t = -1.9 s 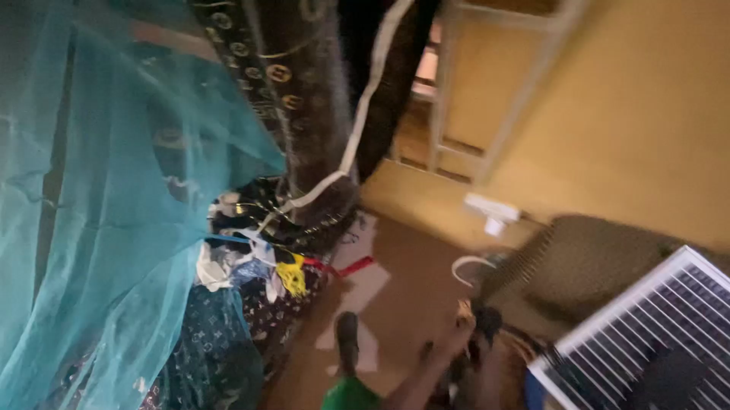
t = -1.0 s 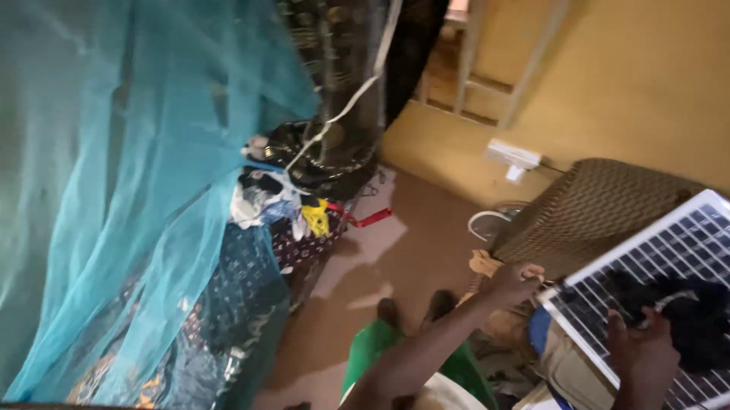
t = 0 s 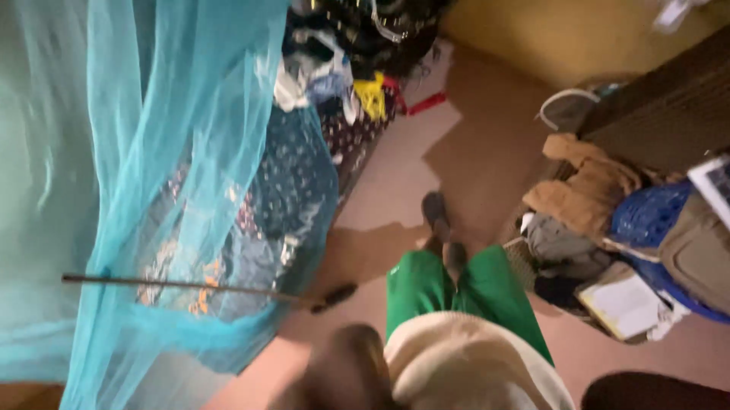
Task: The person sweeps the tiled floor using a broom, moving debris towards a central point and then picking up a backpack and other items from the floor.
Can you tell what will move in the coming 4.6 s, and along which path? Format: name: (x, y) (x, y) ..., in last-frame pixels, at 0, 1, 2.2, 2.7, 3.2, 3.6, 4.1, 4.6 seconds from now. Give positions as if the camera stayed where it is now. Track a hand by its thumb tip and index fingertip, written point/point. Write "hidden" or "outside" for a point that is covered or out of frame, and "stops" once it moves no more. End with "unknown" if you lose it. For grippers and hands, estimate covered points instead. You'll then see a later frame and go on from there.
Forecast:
broom with wooden handle and blue head: (211, 288) (211, 288) (196, 274) (221, 247) (293, 302) (347, 312) (450, 222) (467, 96)
left hand: (323, 364)/(358, 296) outside/(267, 365) (210, 273)/(201, 279) (237, 248)/(225, 244) (324, 290)/(324, 277) (382, 295)/(383, 289) (473, 222)/(478, 220) (471, 124)/(479, 122)

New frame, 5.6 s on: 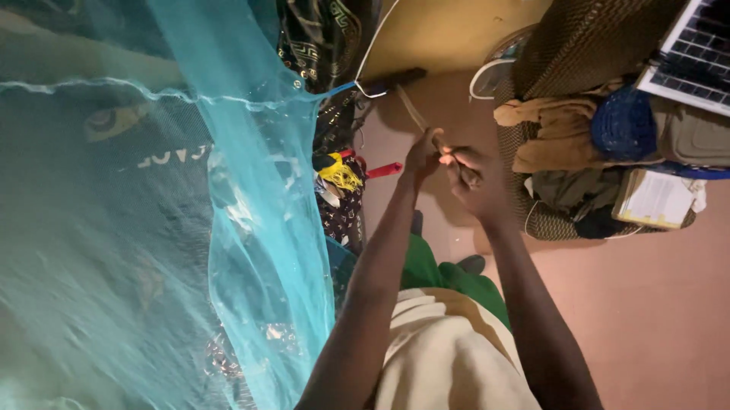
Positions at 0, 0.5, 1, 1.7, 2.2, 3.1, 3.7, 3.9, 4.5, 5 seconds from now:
broom with wooden handle and blue head: (422, 125) (438, 170) (443, 188) (424, 207) (458, 234) (431, 223) (414, 192) (411, 192) (435, 183) (467, 194)
left hand: (446, 149)/(440, 131) (456, 187)/(454, 174) (452, 189)/(452, 182) (434, 208)/(424, 202) (456, 216)/(454, 212) (445, 236)/(441, 221) (428, 207)/(424, 191) (416, 200)/(419, 198) (473, 206)/(468, 191) (510, 220)/(502, 202)
right hand: (448, 164)/(444, 156) (470, 195)/(464, 190) (476, 201)/(478, 201) (454, 241)/(452, 236) (525, 292)/(518, 290) (482, 294)/(481, 291) (443, 238)/(441, 227) (435, 237)/(435, 228) (489, 209)/(491, 204) (509, 226)/(508, 222)

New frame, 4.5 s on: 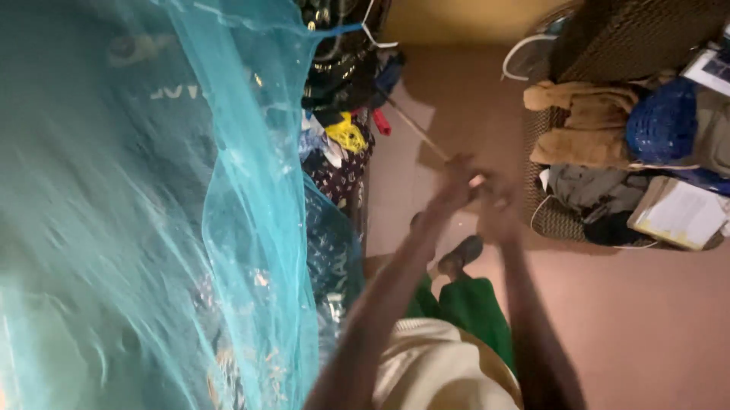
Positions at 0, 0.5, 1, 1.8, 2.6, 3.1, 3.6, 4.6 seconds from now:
broom with wooden handle and blue head: (439, 153) (462, 161) (514, 131) (506, 158) (505, 199) (507, 158) (515, 199) (536, 197)
left hand: (478, 185)/(474, 168) (506, 200)/(502, 180) (524, 151)/(520, 137) (513, 166)/(507, 152) (512, 192)/(519, 201) (507, 180)/(507, 163) (509, 199)/(512, 206) (531, 207)/(544, 200)
right hand: (488, 187)/(492, 181) (496, 199)/(496, 195) (550, 188)/(551, 181) (566, 230)/(570, 223) (570, 263)/(564, 263) (536, 229)/(540, 224) (550, 258)/(554, 257) (608, 249)/(606, 266)

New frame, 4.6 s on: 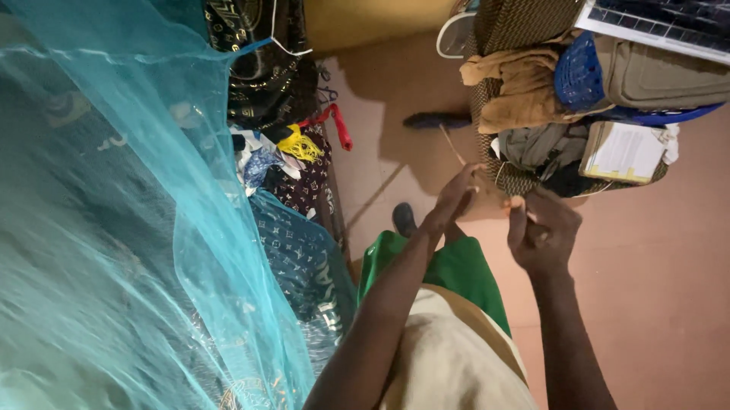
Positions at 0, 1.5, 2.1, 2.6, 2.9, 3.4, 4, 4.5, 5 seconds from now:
broom with wooden handle and blue head: (465, 166) (404, 170) (409, 244) (384, 277) (363, 284) (363, 330) (366, 310) (378, 338) (377, 261)
left hand: (474, 177)/(485, 168) (430, 180)/(427, 163) (434, 228)/(424, 215) (423, 277)/(413, 263) (403, 283)/(397, 273) (390, 303)/(386, 297) (392, 289)/(390, 276) (397, 298)/(397, 292) (408, 238)/(405, 231)
right hand: (516, 198)/(519, 213) (425, 219)/(430, 230) (441, 331)/(441, 334) (399, 336)/(395, 337) (375, 334)/(375, 335) (364, 396)/(374, 403) (366, 395)/(372, 397) outside (379, 334)/(388, 340)

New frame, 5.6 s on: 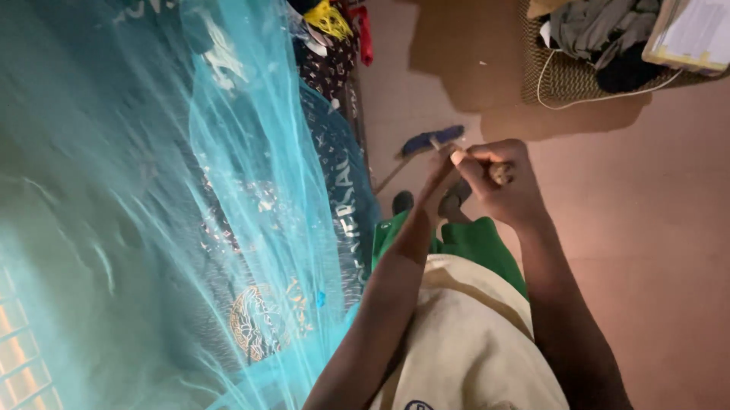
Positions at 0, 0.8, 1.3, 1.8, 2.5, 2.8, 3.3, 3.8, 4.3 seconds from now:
broom with wooden handle and blue head: (447, 153) (505, 107) (569, 79) (560, 101) (554, 84) (533, 95) (551, 124) (488, 150) (488, 193)
left hand: (467, 159)/(463, 154) (515, 123)/(510, 110) (545, 94)/(546, 73) (560, 122)/(555, 110) (533, 99)/(532, 80) (529, 108)/(526, 101) (533, 128)/(526, 125) (477, 149)/(476, 156) (488, 176)/(483, 173)
right hand: (460, 156)/(466, 171) (536, 117)/(549, 139) (640, 84)/(636, 112) (607, 114)/(616, 142) (633, 98)/(641, 139) (583, 119)/(592, 141) (630, 125)/(647, 158) (548, 179)/(553, 190) (546, 232)/(552, 251)

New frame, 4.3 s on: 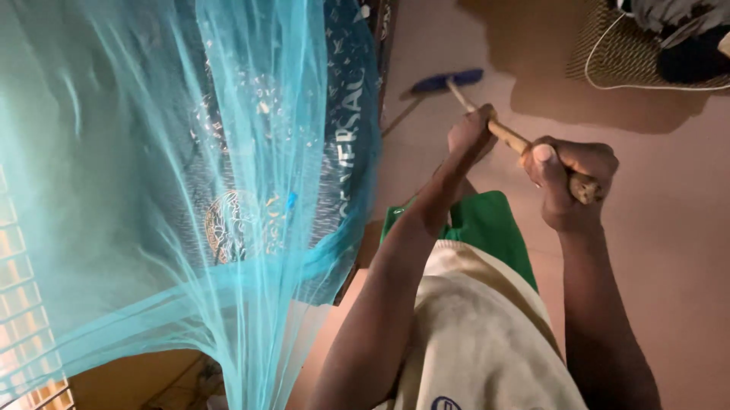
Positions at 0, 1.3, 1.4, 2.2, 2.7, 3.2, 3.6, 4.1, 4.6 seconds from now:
broom with wooden handle and blue head: (490, 125) (439, 193) (456, 199) (472, 217) (537, 256) (598, 230) (591, 231) (633, 240) (621, 238)
left hand: (496, 123)/(492, 120) (452, 173)/(450, 162) (465, 181)/(465, 172) (473, 190)/(461, 177) (530, 226)/(532, 220) (586, 193)/(583, 180) (590, 219)/(586, 209) (602, 207)/(604, 195) (598, 235)/(607, 214)
right hand: (542, 143)/(540, 176) (449, 256)/(466, 276) (462, 273)/(480, 292) (531, 293)/(527, 306) (593, 342)/(614, 362) (698, 318)/(678, 326) (652, 297)/(643, 311) outside (710, 319)/(694, 338)

